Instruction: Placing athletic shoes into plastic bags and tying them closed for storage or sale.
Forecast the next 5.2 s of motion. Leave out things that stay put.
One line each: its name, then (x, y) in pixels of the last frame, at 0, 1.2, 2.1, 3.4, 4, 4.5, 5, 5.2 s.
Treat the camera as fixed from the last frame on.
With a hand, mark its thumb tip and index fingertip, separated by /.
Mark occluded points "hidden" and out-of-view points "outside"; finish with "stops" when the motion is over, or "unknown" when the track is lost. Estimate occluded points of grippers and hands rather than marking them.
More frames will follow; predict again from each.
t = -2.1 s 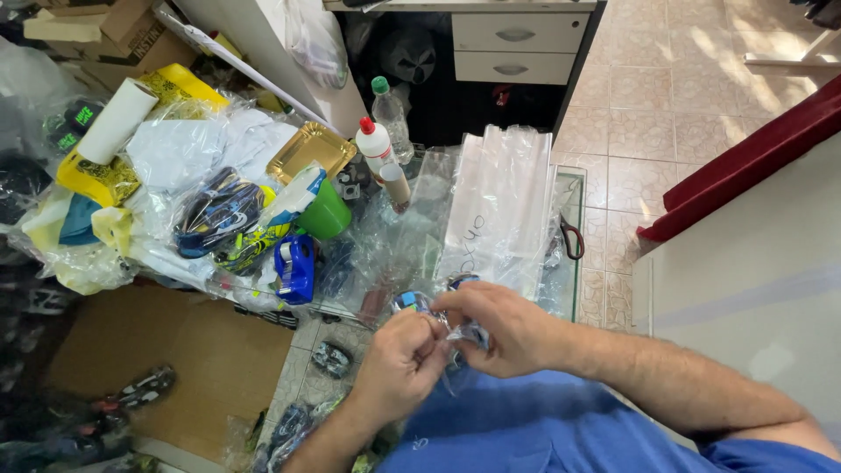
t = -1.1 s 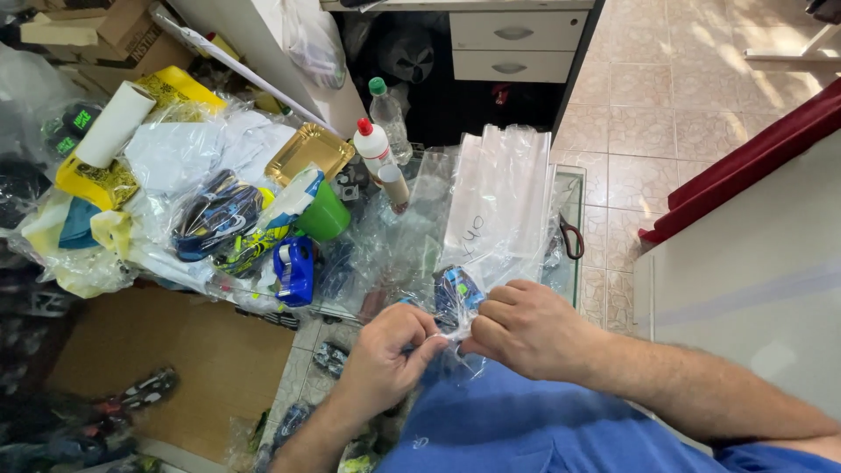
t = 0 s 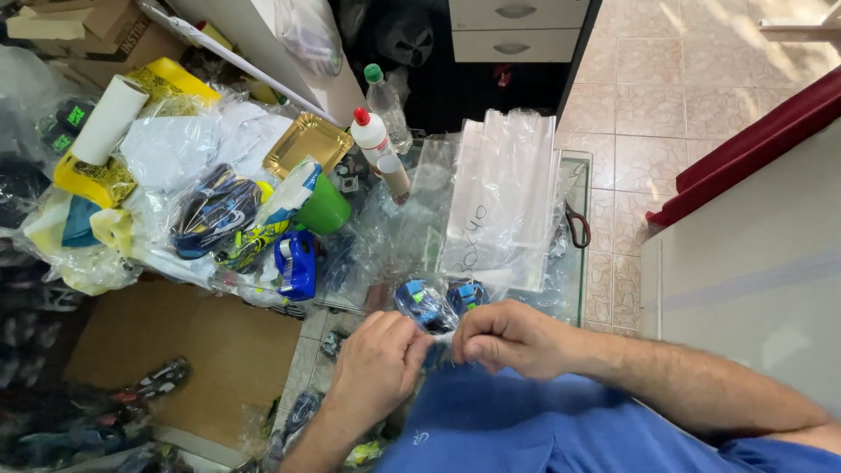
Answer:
pair of blue soccer shoes in clear plastic bag: (440, 313) (446, 297) (445, 294) (448, 294) (449, 299) (452, 299) (446, 295) (445, 289)
left hand: (431, 335)/(408, 350) (453, 333)/(456, 306) (455, 317)/(455, 318) (460, 321)/(457, 325) (449, 315)/(447, 322) (450, 313)/(439, 319) (428, 288)/(422, 292) (439, 335)/(395, 253)
right hand: (468, 346)/(461, 360) (471, 340)/(458, 332) (469, 323)/(462, 315) (465, 326)/(459, 318) (457, 334)/(492, 318) (465, 328)/(493, 326) (483, 316)/(505, 326) (487, 293)/(500, 312)

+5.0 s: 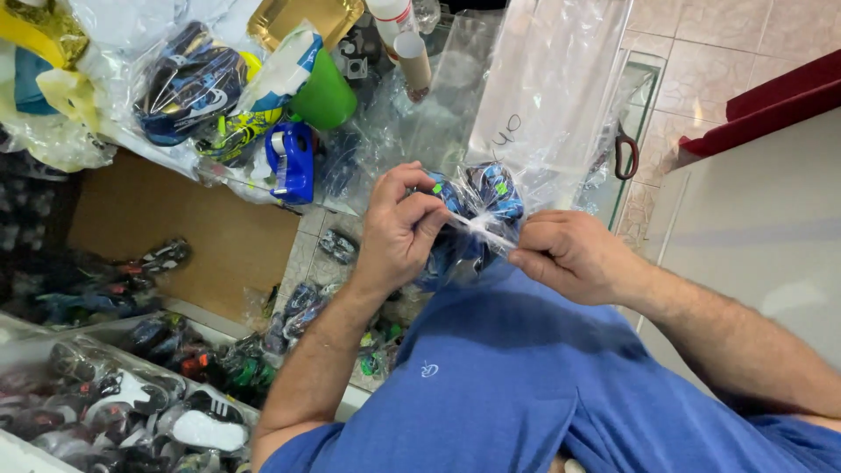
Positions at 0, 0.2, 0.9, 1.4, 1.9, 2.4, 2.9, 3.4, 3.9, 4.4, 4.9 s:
pair of blue soccer shoes in clear plastic bag: (469, 221) (466, 213) (424, 180) (424, 200) (444, 178) (452, 171) (445, 174) (494, 165) (526, 138) (567, 118) (581, 129)
scissors with black and red handles: (622, 139) (622, 139) (622, 139) (622, 139) (622, 139) (666, 144) (613, 329) (640, 372) (746, 365) (792, 231) (741, 226)
left hand: (448, 211)/(440, 214) (454, 264)/(410, 160) (390, 204)/(399, 184) (403, 212)/(407, 224) (412, 178)/(427, 188) (410, 164)/(433, 176) (403, 184)/(437, 168) (449, 171)/(476, 170) (512, 126)/(517, 134) (646, 160)/(650, 120) (621, 151)/(620, 149)
right hand: (510, 252)/(533, 265) (518, 224)/(527, 247) (533, 211)/(523, 135) (508, 218)/(506, 178) (626, 152)/(651, 135) (691, 162)/(695, 155) (634, 317)/(621, 309) (649, 375)/(616, 347) (712, 369)/(682, 335) (726, 278)/(712, 233) (675, 268)/(683, 224)

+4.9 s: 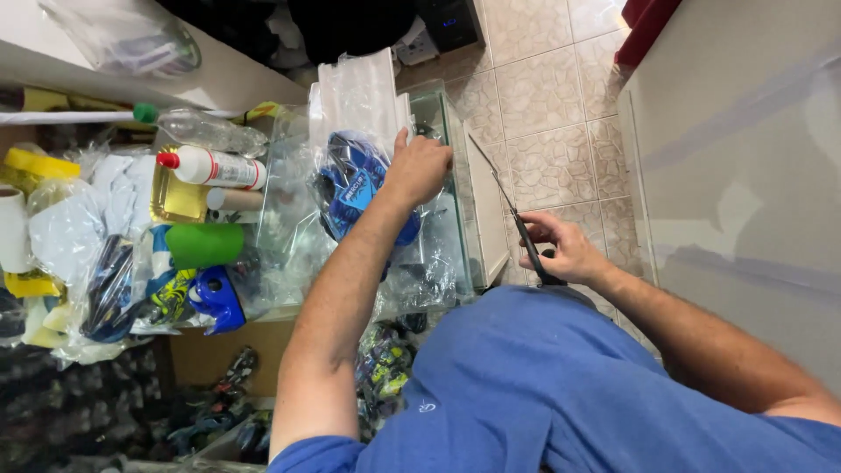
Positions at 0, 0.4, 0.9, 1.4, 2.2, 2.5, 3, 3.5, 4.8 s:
scissors with black and red handles: (519, 223) (516, 214) (507, 207) (485, 207) (487, 202) (481, 203) (487, 202) (483, 200) (493, 197)
left hand: (448, 173)/(447, 171) (475, 184)/(472, 173) (449, 223)/(430, 171) (444, 215)/(425, 170) (441, 212)/(423, 171) (439, 211)/(423, 172) (437, 208)/(422, 175) stops
right hand: (519, 266)/(518, 217) (509, 256)/(512, 211) (492, 250)/(500, 209) (472, 253)/(482, 212) (471, 250)/(483, 205) (465, 252)/(478, 211) (472, 255)/(484, 204) (465, 251)/(481, 203) (481, 233)/(488, 202)

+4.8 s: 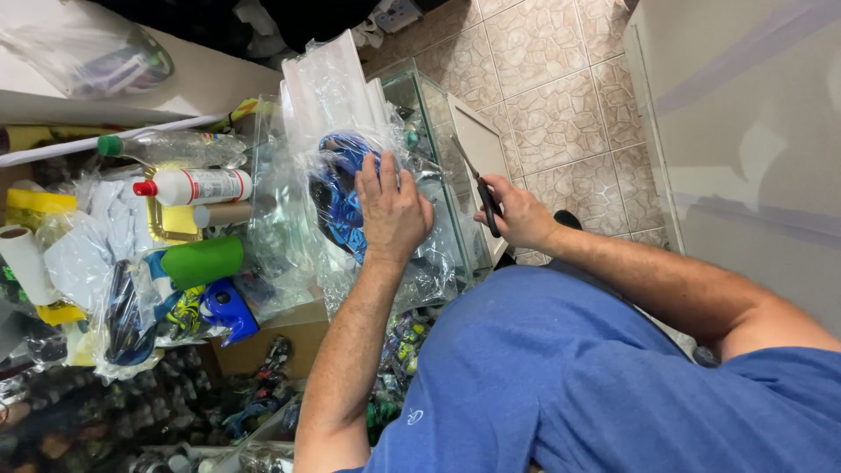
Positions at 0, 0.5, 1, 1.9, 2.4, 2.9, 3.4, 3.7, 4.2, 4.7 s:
pair of blue soccer shoes in clear plastic bag: (355, 194) (355, 194) (355, 194) (355, 194) (355, 194) (355, 194) (355, 194) (355, 194) (355, 194) (330, 229)
scissors with black and red handles: (480, 184) (467, 197) (464, 195) (465, 199) (475, 197) (496, 166) (389, 103) (328, 100) (325, 134) (316, 138)
left hand: (419, 197)/(404, 173) (418, 195)/(405, 173) (417, 196)/(406, 174) (417, 196)/(407, 174) (417, 196)/(406, 174) (442, 209)/(402, 168) (378, 280)/(311, 256) (399, 281)/(331, 265) (390, 304)/(340, 278) (353, 268)/(294, 240)
right hand: (476, 219)/(480, 185) (466, 243)/(474, 197) (464, 233)/(472, 199) (462, 240)/(470, 199) (466, 246)/(477, 192) (487, 209)/(499, 169) (406, 154)/(421, 118) (357, 121)/(353, 87) (359, 135)/(348, 130) (345, 248)/(330, 174)

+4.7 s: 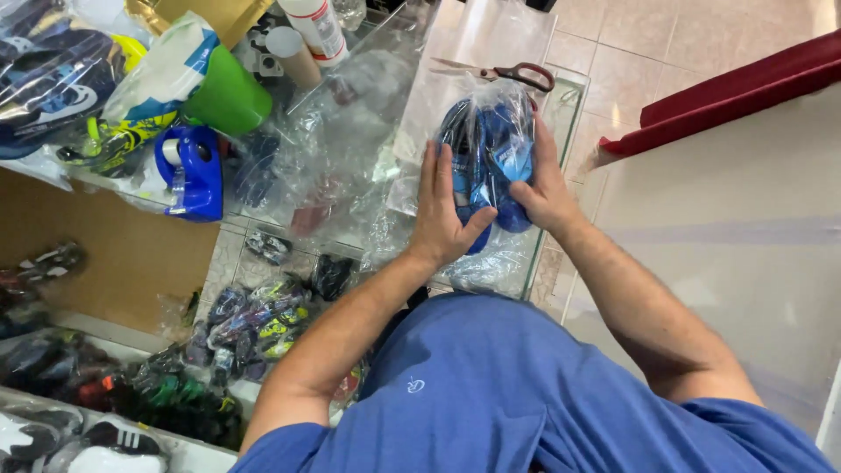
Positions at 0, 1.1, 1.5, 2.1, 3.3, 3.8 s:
left hand: (496, 212)/(443, 145) (495, 196)/(458, 139) (496, 196)/(459, 139) (494, 195)/(460, 139) (494, 194)/(461, 139) (492, 202)/(446, 137)
right hand: (509, 188)/(534, 112) (495, 187)/(544, 118) (495, 187)/(546, 118) (494, 186)/(545, 118) stops

